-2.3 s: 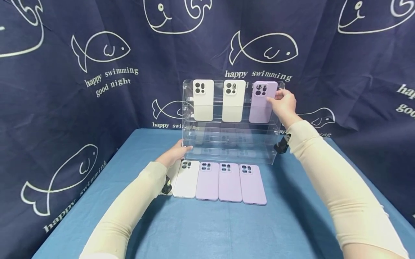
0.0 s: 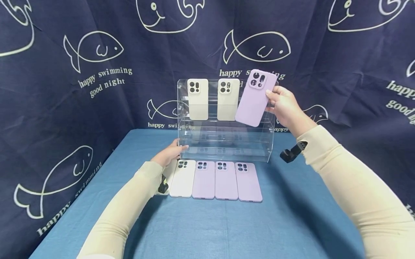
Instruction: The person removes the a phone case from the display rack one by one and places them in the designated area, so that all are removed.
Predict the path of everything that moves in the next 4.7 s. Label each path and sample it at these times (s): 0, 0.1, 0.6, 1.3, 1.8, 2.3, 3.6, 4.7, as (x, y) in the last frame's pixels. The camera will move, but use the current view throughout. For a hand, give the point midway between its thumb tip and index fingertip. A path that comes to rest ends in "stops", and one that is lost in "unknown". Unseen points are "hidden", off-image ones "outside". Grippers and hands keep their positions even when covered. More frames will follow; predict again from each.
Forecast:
purple phone case: (255, 98) (255, 100) (254, 118) (257, 137) (259, 149) (266, 161) (271, 179) (270, 182)
right hand: (268, 89) (268, 93) (266, 109) (269, 130) (270, 141) (276, 149) (280, 169) (279, 172)

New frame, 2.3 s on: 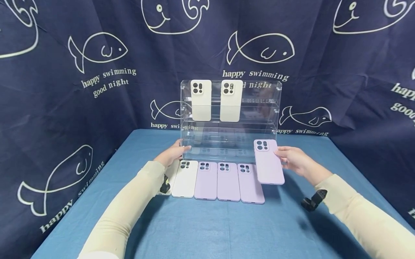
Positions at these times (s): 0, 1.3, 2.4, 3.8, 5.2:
purple phone case: (268, 162) (274, 181) (272, 184) stops
right hand: (279, 151) (283, 171) (281, 173) (280, 175) (272, 145)

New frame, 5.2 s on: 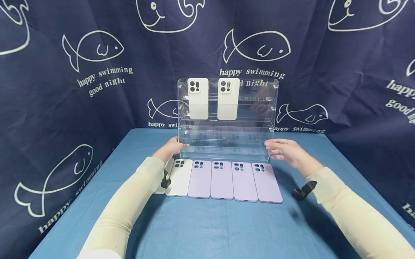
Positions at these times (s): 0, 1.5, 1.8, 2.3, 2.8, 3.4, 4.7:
white phone case: (228, 99) (228, 99) (228, 99) (228, 99) (228, 99) (228, 99) (234, 92)
right hand: (269, 143) (255, 111) (254, 102) (249, 91) (245, 90) (240, 93) (243, 93)

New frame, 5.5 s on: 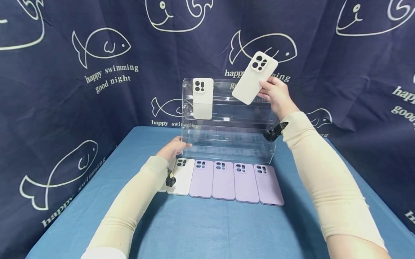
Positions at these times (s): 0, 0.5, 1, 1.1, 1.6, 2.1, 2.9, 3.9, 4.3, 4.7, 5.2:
white phone case: (255, 78) (261, 88) (261, 98) (262, 100) (271, 115) (278, 127) (289, 147) (293, 168) (292, 178) (291, 183) (291, 184)
right hand: (264, 81) (271, 86) (272, 94) (272, 96) (281, 111) (289, 123) (299, 139) (303, 158) (302, 166) (300, 174) (301, 178)

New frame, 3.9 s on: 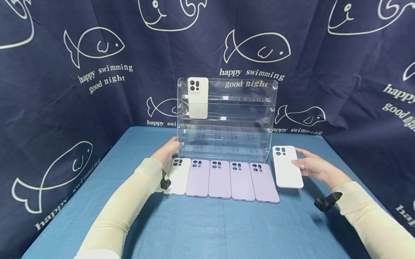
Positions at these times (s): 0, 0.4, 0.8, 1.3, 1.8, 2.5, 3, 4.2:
white phone case: (287, 166) (287, 175) (286, 180) (286, 181) stops
right hand: (297, 155) (296, 164) (294, 171) (296, 176) (295, 178) (293, 179) (294, 177) (296, 170)

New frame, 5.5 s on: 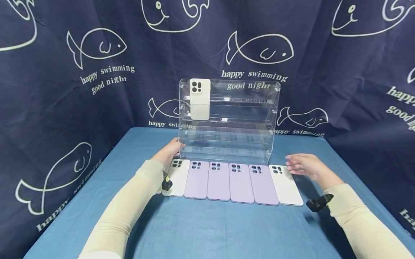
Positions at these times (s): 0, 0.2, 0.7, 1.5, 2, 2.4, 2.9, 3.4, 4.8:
right hand: (290, 159) (289, 155) (283, 146) (271, 131) (259, 121) (251, 113) (238, 102) (226, 94) (210, 99)

